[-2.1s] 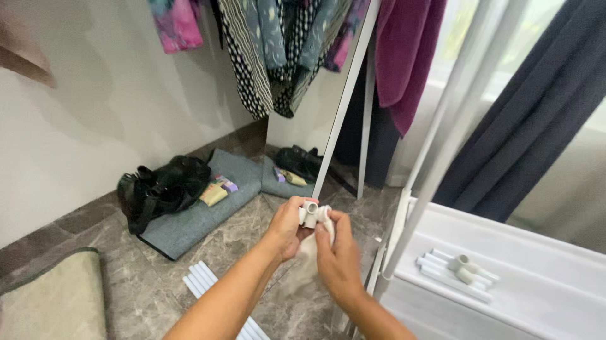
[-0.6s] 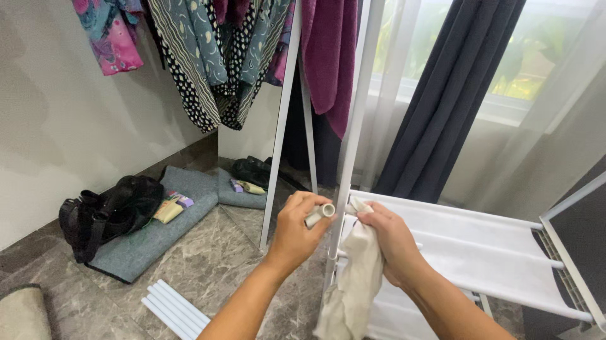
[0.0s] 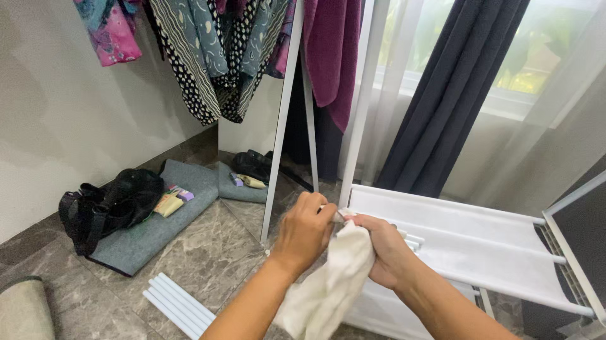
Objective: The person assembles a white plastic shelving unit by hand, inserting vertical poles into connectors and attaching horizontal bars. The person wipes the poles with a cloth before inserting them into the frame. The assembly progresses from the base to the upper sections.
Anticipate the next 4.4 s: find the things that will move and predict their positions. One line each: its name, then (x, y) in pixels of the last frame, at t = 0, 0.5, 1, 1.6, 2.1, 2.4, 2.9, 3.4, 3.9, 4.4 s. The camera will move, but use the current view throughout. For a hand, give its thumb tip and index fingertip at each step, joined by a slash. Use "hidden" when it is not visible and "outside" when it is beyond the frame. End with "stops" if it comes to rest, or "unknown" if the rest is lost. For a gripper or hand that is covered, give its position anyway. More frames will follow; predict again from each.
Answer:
off-white cloth: (329, 281) (350, 267) (367, 280) (375, 246) (375, 277) (351, 292) (435, 264) (458, 282) (441, 276) (320, 302)
beige multi-socket plastic connector: (335, 214) (331, 219) (330, 217) (334, 221) (340, 223) (346, 226) (373, 227) (420, 232) (426, 237) (434, 242)
left hand: (330, 224)/(333, 213) (340, 231)/(336, 208) (327, 228)/(330, 200) (342, 237)/(341, 204) (336, 240)/(344, 208) (333, 237)/(344, 207) (377, 233)/(371, 221) (415, 241)/(414, 233) (417, 234)/(412, 231) (290, 233)/(289, 232)
right hand: (352, 218)/(342, 220) (346, 212)/(341, 214) (339, 240)/(332, 222) (371, 214)/(359, 212) (352, 232)/(338, 219) (363, 221)/(354, 220) (428, 217)/(416, 216) (448, 229)/(441, 227) (434, 226)/(423, 224) (300, 254)/(297, 245)

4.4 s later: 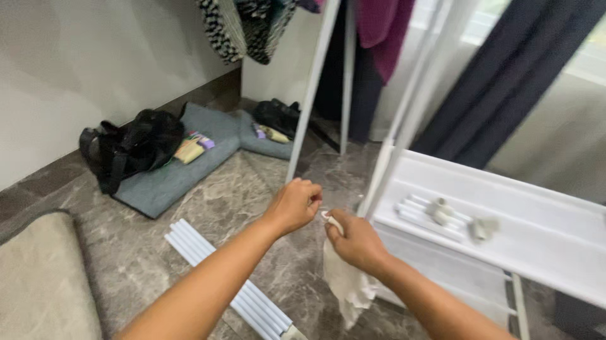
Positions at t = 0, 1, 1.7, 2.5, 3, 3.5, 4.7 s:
off-white cloth: (347, 279) (296, 254) (309, 203) (568, 295) (545, 304) outside outside
small white plastic cap: hidden hidden (310, 177) (461, 186) (513, 202) (498, 209) hidden
left hand: (318, 202)/(317, 201) (285, 219)/(289, 216) (302, 170)/(309, 172) (439, 174)/(443, 177) (490, 191)/(491, 194) (504, 220)/(499, 209) (478, 188)/(489, 188)
right hand: (328, 226)/(325, 215) (302, 237)/(303, 235) (320, 185)/(320, 171) (511, 197)/(495, 198) (503, 218)/(488, 210) outside (489, 211)/(485, 208)

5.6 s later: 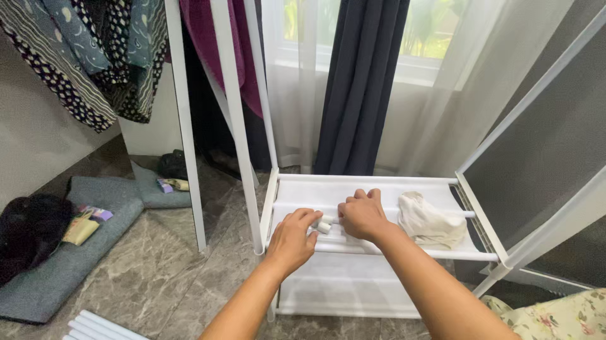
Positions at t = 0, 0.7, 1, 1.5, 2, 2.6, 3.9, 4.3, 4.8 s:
short white tube: (329, 220) (351, 163) (364, 34) outside outside outside hidden outside outside
left hand: (316, 235)/(320, 216) (320, 178)/(331, 155) outside outside outside outside outside outside outside
right hand: (346, 221)/(344, 218) (366, 153)/(364, 145) (404, 10)/(390, 2) outside outside outside outside outside outside

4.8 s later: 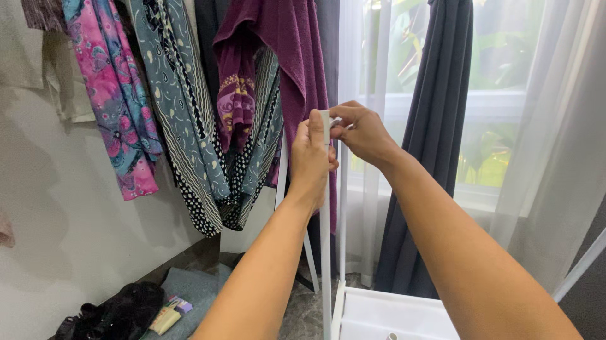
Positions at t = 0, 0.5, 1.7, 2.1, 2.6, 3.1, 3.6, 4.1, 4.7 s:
beige multi-socket plastic connector: (385, 332) (385, 332) (385, 332) (392, 314) (399, 295) (402, 284) stops
short white tube: (376, 333) (376, 333) (376, 333) (376, 333) (376, 333) (368, 319) (370, 306) (465, 259) (583, 158)
left hand: (313, 114)/(333, 122) (313, 118)/(334, 146) (348, 285)/(354, 281) (355, 319)/(362, 312) (353, 327)/(361, 321) (347, 322)/(354, 311) (353, 311)/(356, 297) (431, 233)/(434, 237) (561, 152)/(558, 154)
right hand: (333, 133)/(323, 120) (352, 122)/(347, 117) (365, 292)/(363, 291) (375, 327)/(366, 310) (402, 296)/(396, 294) (380, 322)/(377, 318) (378, 313)/(379, 310) (467, 266)/(459, 249) outside

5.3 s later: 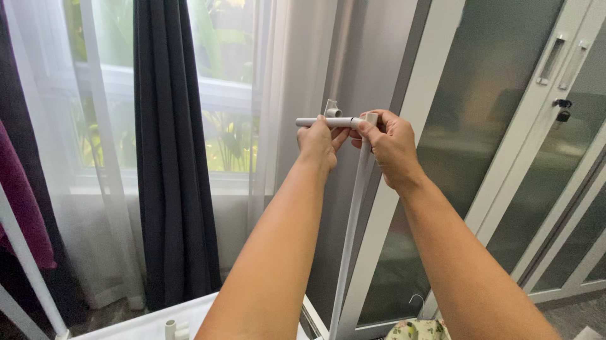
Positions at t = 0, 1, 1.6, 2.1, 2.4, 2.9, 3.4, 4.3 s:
short white tube: (325, 122) (346, 117) (360, 117) (358, 116) (359, 116) (355, 115) (350, 117) (359, 126)
left hand: (319, 116)/(324, 119) (340, 131)/(322, 116) (328, 121)/(327, 115) (329, 122)/(330, 116) (327, 132)/(327, 105) (325, 128)/(331, 102) (328, 131)/(332, 104) (213, 293)/(221, 290)
right hand: (362, 121)/(358, 118) (354, 119)/(365, 116) (370, 117)/(368, 122) (370, 117)/(368, 121) (371, 119)/(369, 121) (367, 115)/(364, 119) (366, 110)/(365, 110) (213, 286)/(200, 274)

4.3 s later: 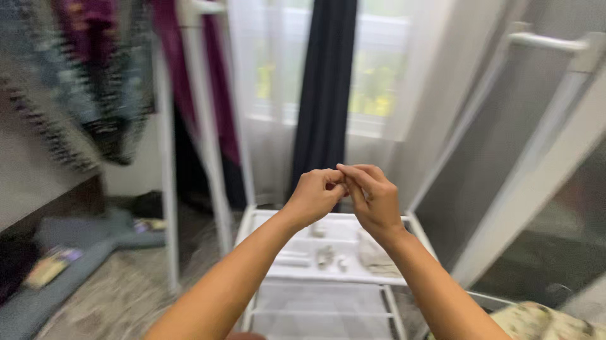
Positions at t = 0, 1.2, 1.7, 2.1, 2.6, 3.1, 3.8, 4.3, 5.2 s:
long white pole: hidden outside outside outside (83, 131) outside outside outside outside
left hand: (343, 187)/(348, 188) outside outside outside (137, 255)/(148, 251) (219, 114)/(221, 97) (214, 24)/(227, 21) (246, 50)/(257, 48) (235, 52)/(248, 47)
right hand: (348, 177)/(341, 165) outside outside outside (105, 202)/(109, 196) (184, 42)/(192, 56) outside outside (237, 11)/(245, 13)

